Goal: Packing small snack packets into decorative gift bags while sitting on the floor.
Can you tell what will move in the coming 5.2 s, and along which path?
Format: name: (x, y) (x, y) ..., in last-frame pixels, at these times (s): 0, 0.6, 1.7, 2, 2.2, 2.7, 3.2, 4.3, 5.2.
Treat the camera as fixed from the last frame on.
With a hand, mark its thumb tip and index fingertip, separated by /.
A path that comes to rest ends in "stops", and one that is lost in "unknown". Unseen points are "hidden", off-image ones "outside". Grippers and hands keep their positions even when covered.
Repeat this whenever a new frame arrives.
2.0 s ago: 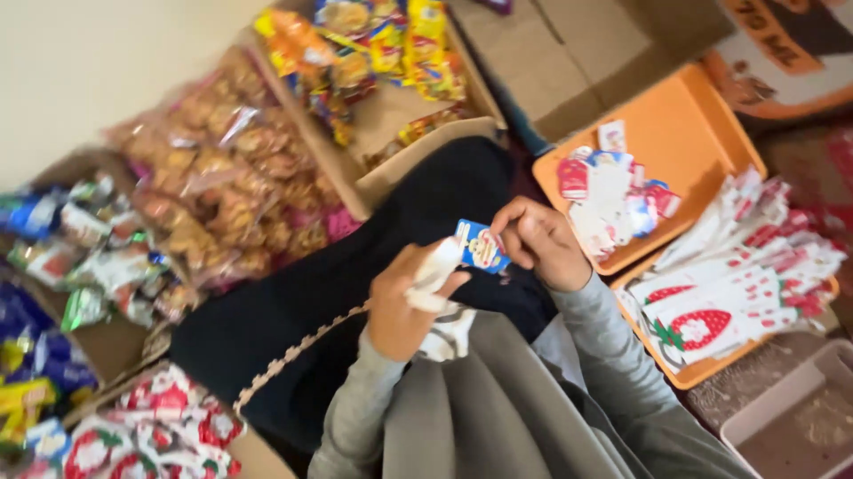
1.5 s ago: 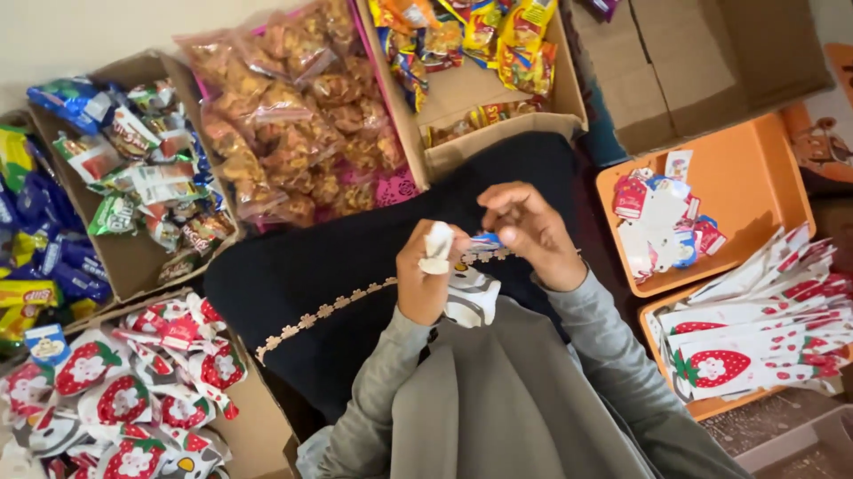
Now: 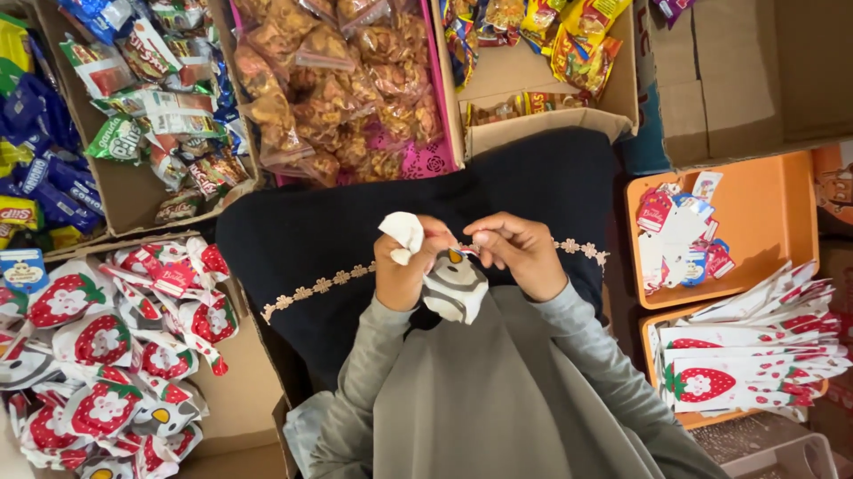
white and grey penguin gift bag: (452, 283) (440, 300) (440, 269) (443, 267) (444, 267) (431, 259) (420, 256) (452, 275) (461, 262)
blue gift tag with red string: (468, 249) (469, 291) (462, 271) (456, 260) (452, 253) (443, 235) (435, 218) (468, 239) (465, 220)
left hand: (445, 237)/(444, 234) (473, 278)/(456, 180) (468, 238)/(470, 241) (476, 248)/(479, 245) (478, 249)/(481, 246) (463, 248)/(464, 241) (464, 261)/(473, 253) (485, 260)/(467, 231) (480, 241)/(480, 237)
right hand: (478, 236)/(469, 230) (482, 275)/(468, 265) (480, 256)/(477, 259) (486, 233)/(483, 232) (485, 238)/(493, 231) (477, 234)/(475, 241) (480, 255)/(472, 256) (488, 251)/(479, 253) (483, 252)/(485, 222)

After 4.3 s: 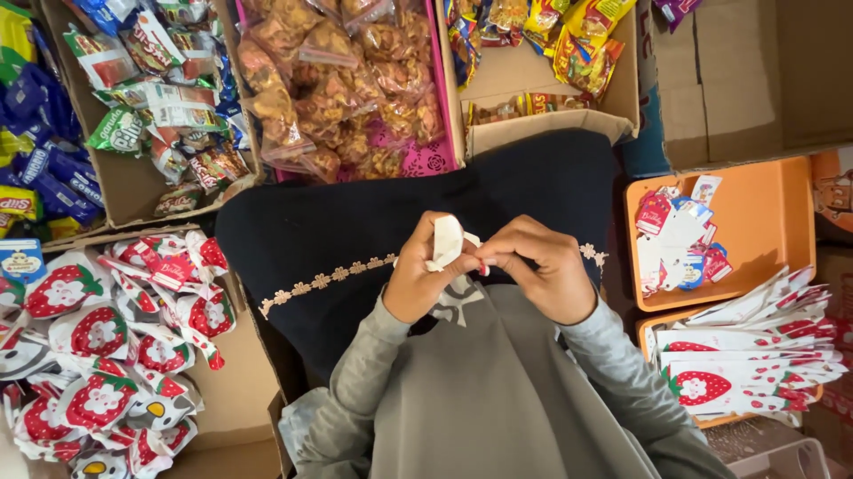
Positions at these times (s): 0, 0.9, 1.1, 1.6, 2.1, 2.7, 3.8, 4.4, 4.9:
white and grey penguin gift bag: (452, 277) (461, 264) (461, 266) (457, 266) (435, 260) (450, 282) (450, 284) (437, 265) (465, 290)
blue gift tag with red string: (469, 241) (465, 222) (463, 226) hidden hidden (464, 209) (478, 230) (474, 221) (479, 231)
left hand: (485, 262)/(468, 233) (480, 243)/(481, 240) (483, 248)/(483, 248) (476, 246)/(477, 240) (472, 242)/(474, 238) (462, 238)/(470, 243) (465, 250)/(463, 250) (475, 245)/(483, 244) (475, 248)/(474, 249)
right hand: (488, 254)/(480, 255) (483, 255)/(486, 224) (486, 247)/(480, 249) (485, 237)/(490, 231) (479, 242)/(480, 233) (484, 244)/(476, 239) (499, 232)/(495, 230) (488, 242)/(485, 240) (492, 244)/(488, 240)

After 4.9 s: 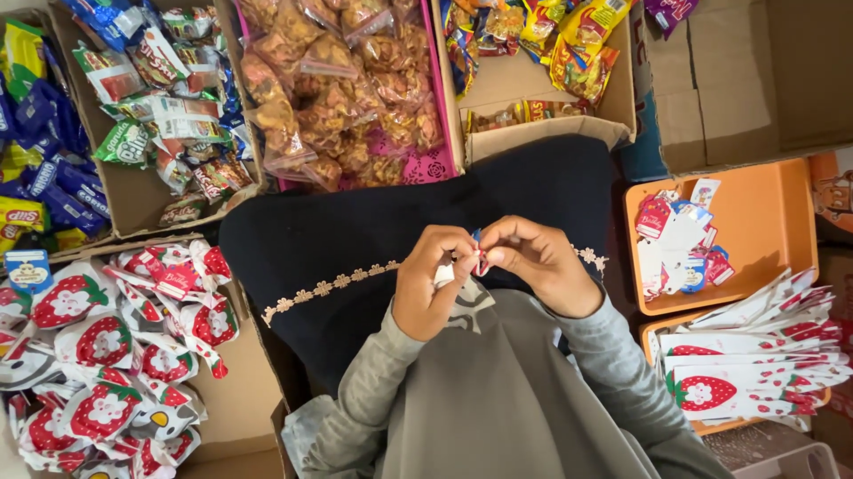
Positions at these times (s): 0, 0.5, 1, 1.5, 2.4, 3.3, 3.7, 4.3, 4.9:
white and grey penguin gift bag: (462, 298) (465, 299) (450, 285) (445, 278) (418, 257) (438, 262) (418, 253) (396, 258) (447, 237)
blue gift tag with red string: (476, 241) (484, 230) (471, 231) (473, 230) (457, 234) hidden hidden hidden (449, 249)
left hand: (472, 257)/(471, 258) (469, 264)/(472, 269) (449, 251)/(450, 248) (448, 243)/(454, 234) (396, 218)/(422, 213) (456, 252)/(457, 252) (396, 228)/(416, 203) (385, 236)/(412, 208) (453, 236)/(451, 226)
right hand: (489, 253)/(485, 249) (492, 259)/(487, 262) (496, 247)/(493, 225) (475, 243)/(486, 230) (477, 233)/(469, 220) (510, 222)/(503, 215) (459, 237)/(448, 214) (408, 260)/(404, 230) (458, 231)/(488, 212)

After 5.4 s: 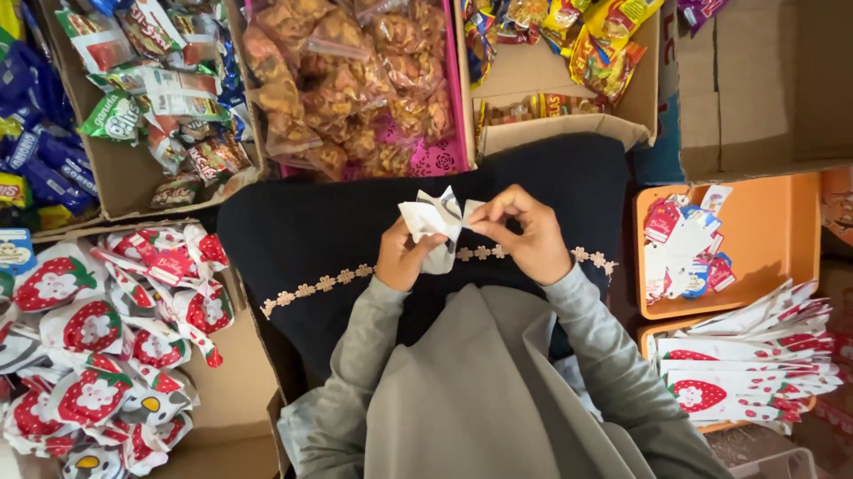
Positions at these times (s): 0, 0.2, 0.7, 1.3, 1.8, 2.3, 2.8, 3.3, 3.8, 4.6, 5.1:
white and grey penguin gift bag: (435, 230) (438, 227) (441, 219) (415, 227) (413, 239) (427, 232) (433, 233) (432, 222) (435, 228) (446, 223) (448, 235)
blue gift tag with red string: (475, 213) (485, 214) (478, 216) hidden hidden (473, 266) (477, 253) hidden hidden (469, 253) (468, 251)
left hand: (447, 242)/(440, 237) (446, 239)/(443, 232) (471, 244)/(437, 209) (453, 230)/(448, 224) (465, 228)/(462, 233) (421, 227)/(431, 195) (429, 230)/(439, 234) (445, 219)/(436, 216) (428, 236)/(443, 205) (453, 233)/(456, 230) (453, 242)/(430, 200)
right hand: (470, 227)/(490, 222) (516, 191)/(518, 186) (483, 218)/(486, 214) (477, 224)/(478, 220) (467, 204)/(457, 191) (454, 233)/(449, 221) (450, 230)/(450, 228) (445, 224)/(447, 212) (449, 236)/(447, 229) (466, 212)/(464, 203) (454, 237)/(454, 229)

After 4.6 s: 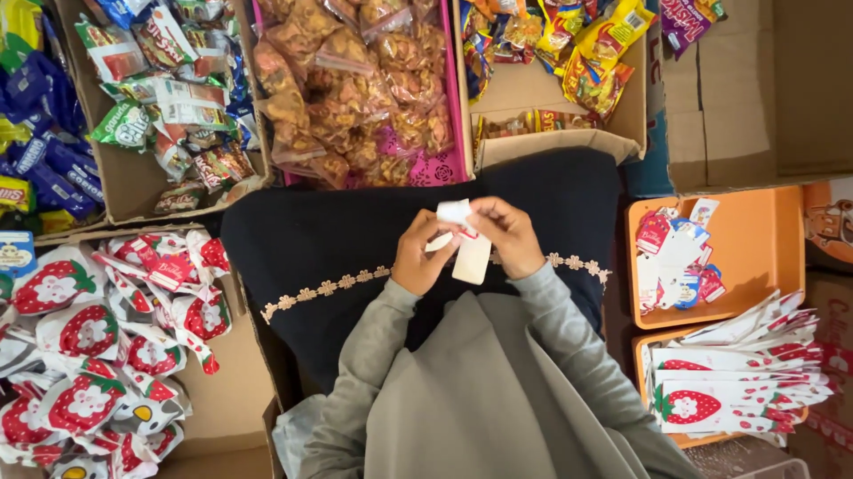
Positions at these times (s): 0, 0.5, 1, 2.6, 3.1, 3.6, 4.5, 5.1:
white and grey penguin gift bag: (450, 229) (452, 241) (448, 234) (406, 228) (112, 474) (130, 458) hidden hidden
blue gift tag with red string: (472, 259) (472, 256) hidden (403, 257) hidden hidden hidden hidden
white strawberry gift bag: (701, 407) (701, 407) (701, 407) (701, 407) (701, 407) (701, 407) (701, 407) (718, 416)
left hand: (458, 239)/(460, 235) (457, 248)/(435, 206) (441, 238)/(450, 232) (394, 247)/(382, 223) outside outside (348, 164)/(330, 141) unknown
right hand: (470, 219)/(468, 210) (458, 243)/(459, 235) (469, 241)/(466, 246) (564, 138)/(567, 133) unknown

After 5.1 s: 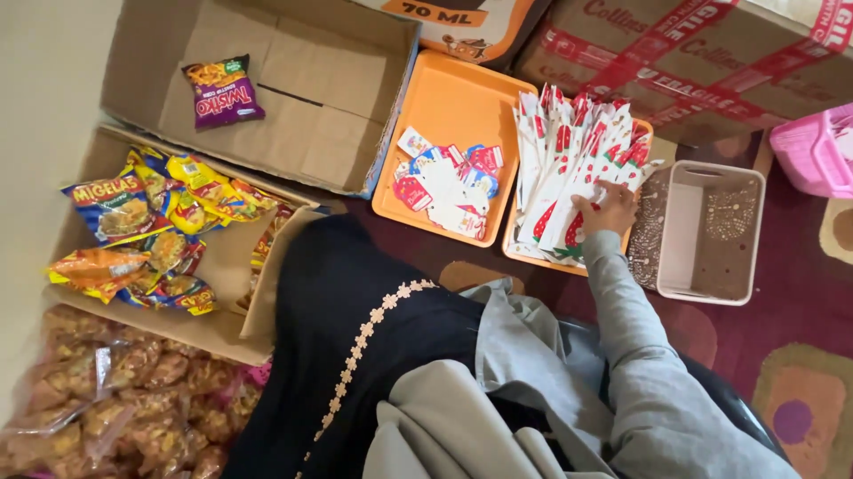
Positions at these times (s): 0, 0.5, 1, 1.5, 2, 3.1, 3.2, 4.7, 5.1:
white strawberry gift bag: (586, 220) (555, 195) (299, 302) (238, 425) outside outside outside outside (242, 465)
right hand: (575, 194)/(599, 186) (561, 171)/(576, 159) (281, 315)/(281, 300) (261, 382)/(266, 369) outside (190, 457)/(199, 452) (186, 466)/(180, 474) outside outside

